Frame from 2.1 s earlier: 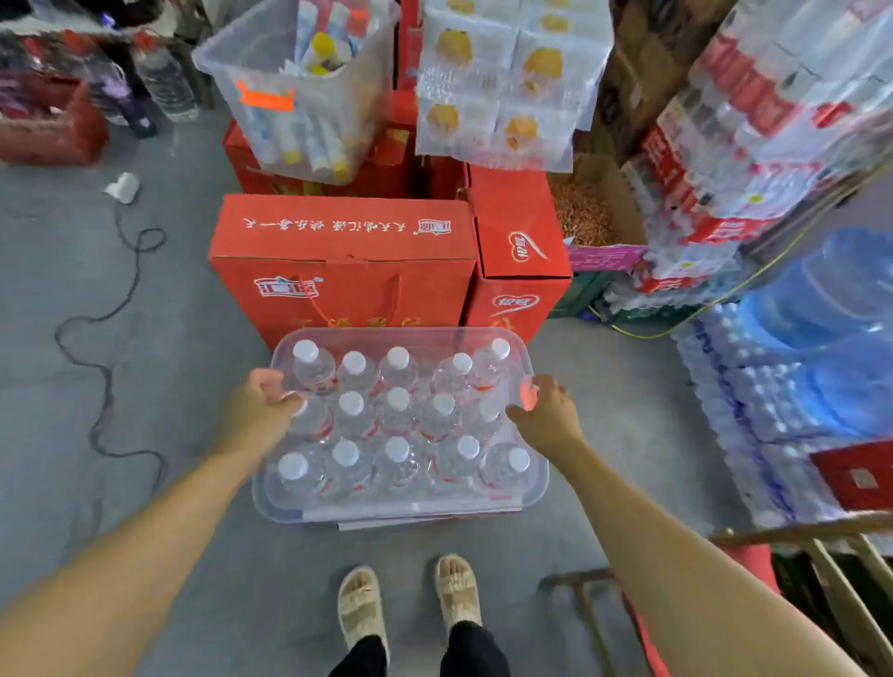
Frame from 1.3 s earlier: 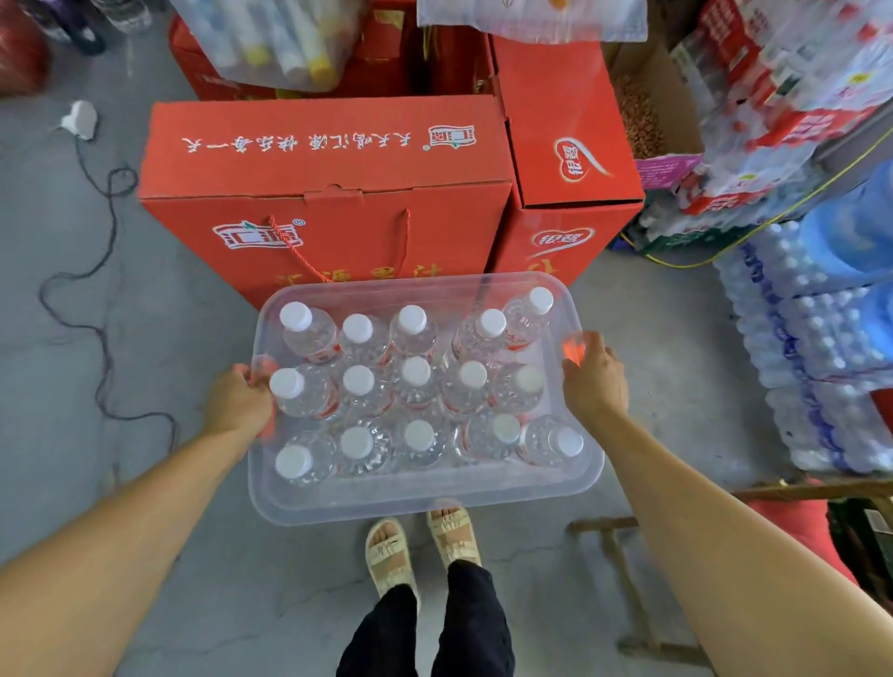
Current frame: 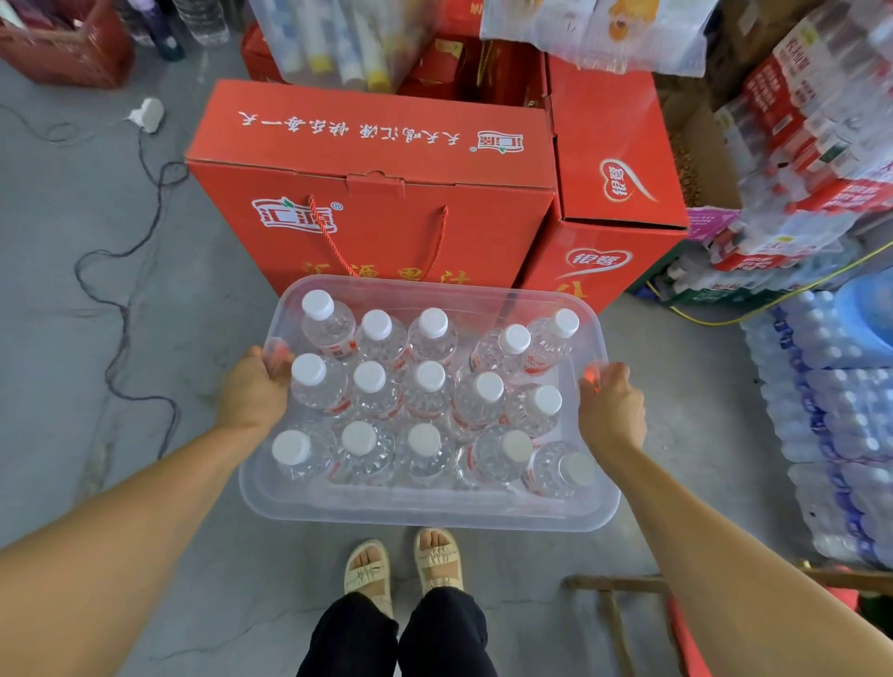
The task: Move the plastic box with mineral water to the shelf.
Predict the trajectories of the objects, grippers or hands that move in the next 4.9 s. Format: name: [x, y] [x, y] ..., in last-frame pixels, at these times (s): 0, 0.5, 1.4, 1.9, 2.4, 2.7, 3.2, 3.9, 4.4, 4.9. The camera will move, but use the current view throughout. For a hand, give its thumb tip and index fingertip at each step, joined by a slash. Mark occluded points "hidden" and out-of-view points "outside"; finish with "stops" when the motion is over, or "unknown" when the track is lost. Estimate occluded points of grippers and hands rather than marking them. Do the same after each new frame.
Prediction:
clear plastic box with orange handles: [433, 406] [428, 423] [162, 501] outside outside outside outside outside outside outside
left hand: [284, 349]/[273, 371] [261, 355]/[257, 390] outside outside outside outside outside outside outside outside
right hand: [593, 376]/[602, 385] [595, 380]/[597, 394] [346, 326]/[375, 315] outside/[37, 330] outside outside outside outside outside outside

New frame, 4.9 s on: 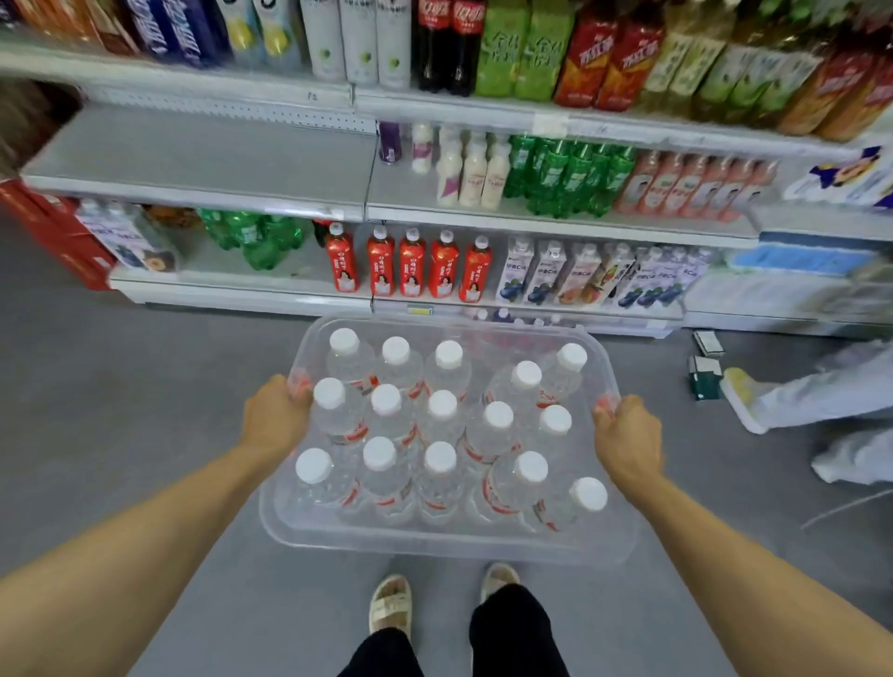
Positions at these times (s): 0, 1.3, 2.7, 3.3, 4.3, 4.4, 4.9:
clear plastic box with orange handles: [448, 441] [427, 318] [408, 373] [400, 383] stops
left hand: [303, 372]/[294, 406] [321, 342]/[317, 366] [359, 425]/[366, 433] [358, 430]/[363, 437] [368, 427]/[373, 437] stops
right hand: [605, 404]/[615, 422] [485, 249]/[495, 253] [424, 313]/[428, 311] [409, 329]/[418, 329] [407, 326]/[412, 320] stops

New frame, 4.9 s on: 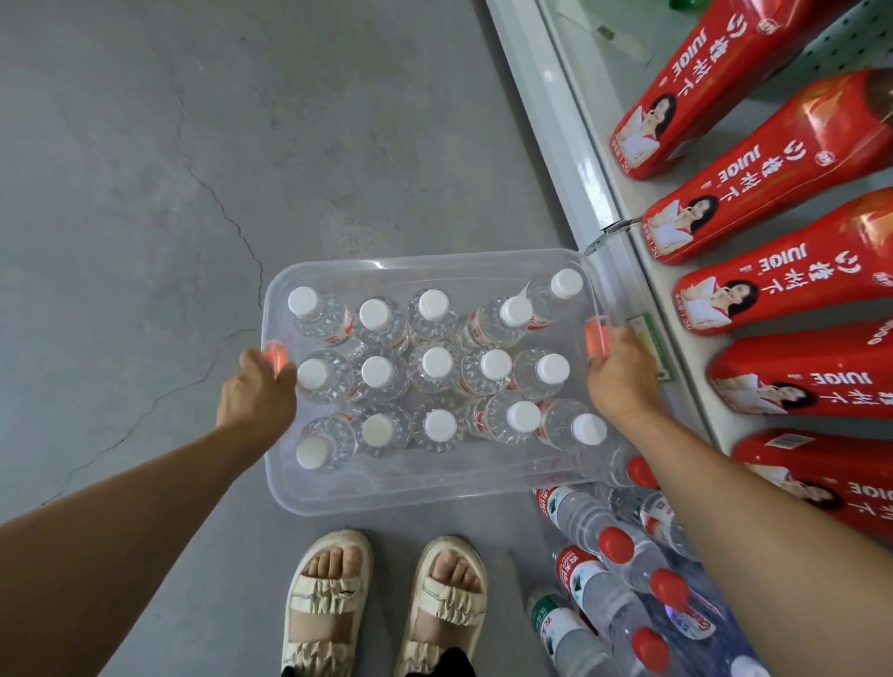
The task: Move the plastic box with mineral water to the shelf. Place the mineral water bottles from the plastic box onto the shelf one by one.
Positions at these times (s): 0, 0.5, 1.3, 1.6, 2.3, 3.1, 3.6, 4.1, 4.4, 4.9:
clear plastic box with orange handles: [435, 380] [453, 393] [453, 393] [453, 393] [453, 393] [453, 393] [453, 393] hidden hidden hidden
white-capped water bottle with red label: [572, 424] [572, 424] [572, 424] [572, 424] [598, 430] hidden hidden hidden hidden hidden
left hand: [285, 362]/[267, 380] [311, 398]/[282, 357] [531, 500]/[499, 440] [534, 466]/[513, 411] [541, 452]/[536, 397] unknown
right hand: [597, 352]/[607, 341] [639, 431]/[661, 398] [659, 492]/[672, 455] [597, 456]/[618, 413] [594, 436]/[626, 414] unknown

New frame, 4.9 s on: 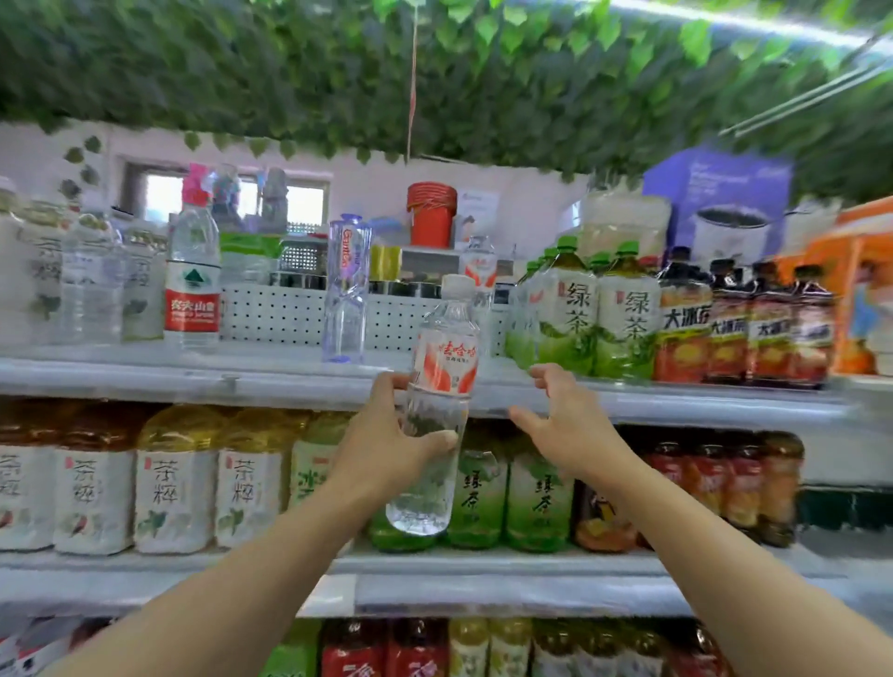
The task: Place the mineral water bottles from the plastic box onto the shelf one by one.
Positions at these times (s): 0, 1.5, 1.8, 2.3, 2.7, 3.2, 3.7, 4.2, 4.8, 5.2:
white-capped water bottle with red label: [437, 405] [516, 295] stops
left hand: [460, 432]/[421, 380] [534, 310]/[500, 287] [528, 329]/[502, 317] [530, 327]/[504, 315] [529, 332]/[502, 317] [491, 318]/[470, 312] [472, 337]/[458, 323] [492, 343]/[488, 333] [502, 341]/[494, 331] [500, 346]/[492, 331]
right hand: [507, 404]/[526, 366] [518, 379]/[535, 349] [520, 382]/[539, 362] [520, 382]/[538, 364] [521, 383]/[538, 364] [515, 368]/[541, 341] [493, 354]/[533, 324] [494, 352]/[537, 324] [495, 354]/[531, 329] [495, 354]/[533, 330]

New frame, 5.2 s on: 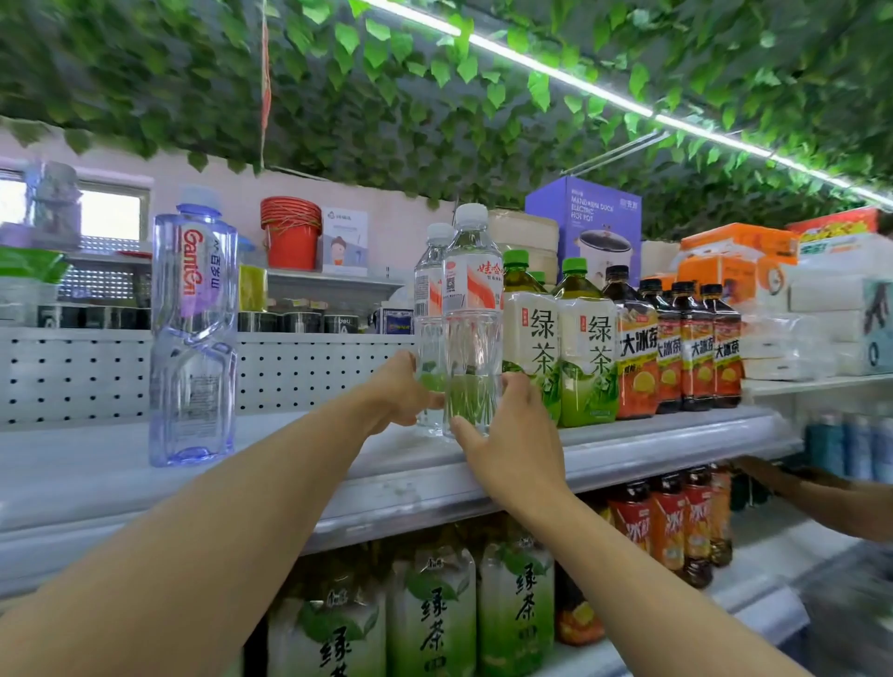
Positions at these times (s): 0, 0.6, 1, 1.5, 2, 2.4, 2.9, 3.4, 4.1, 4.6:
left hand: [446, 397]/[437, 378] [446, 403]/[431, 373] [413, 413]/[397, 375] [352, 429]/[328, 377] outside/[71, 613] unknown
right hand: [452, 413]/[496, 374] [452, 412]/[496, 376] [457, 430]/[505, 382] [386, 491]/[440, 420] outside/[265, 590] outside unknown

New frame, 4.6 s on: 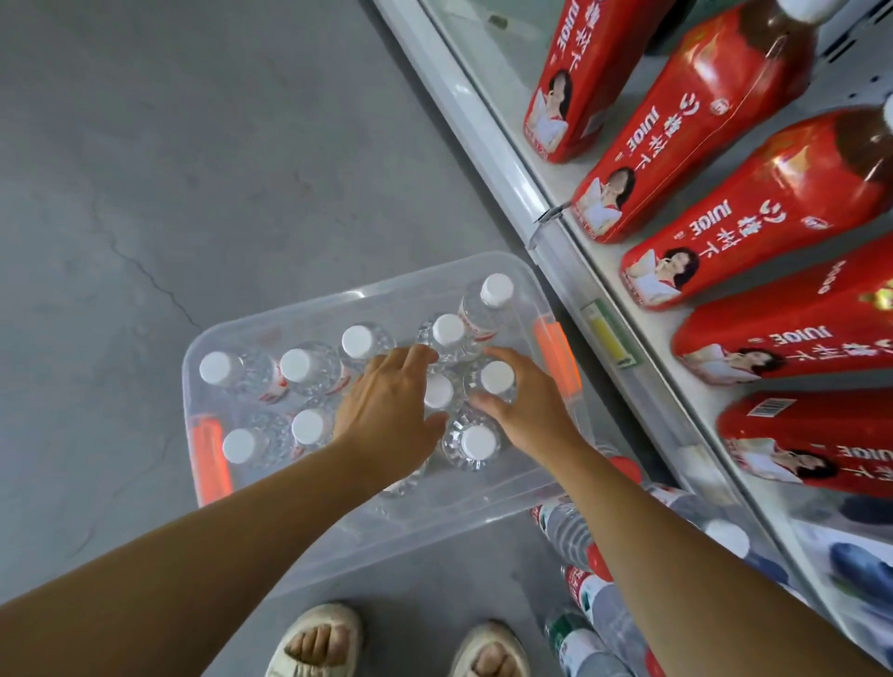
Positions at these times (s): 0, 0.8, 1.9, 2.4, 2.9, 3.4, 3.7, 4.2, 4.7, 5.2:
left hand: [446, 403]/[435, 344] [673, 251]/[575, 7] unknown

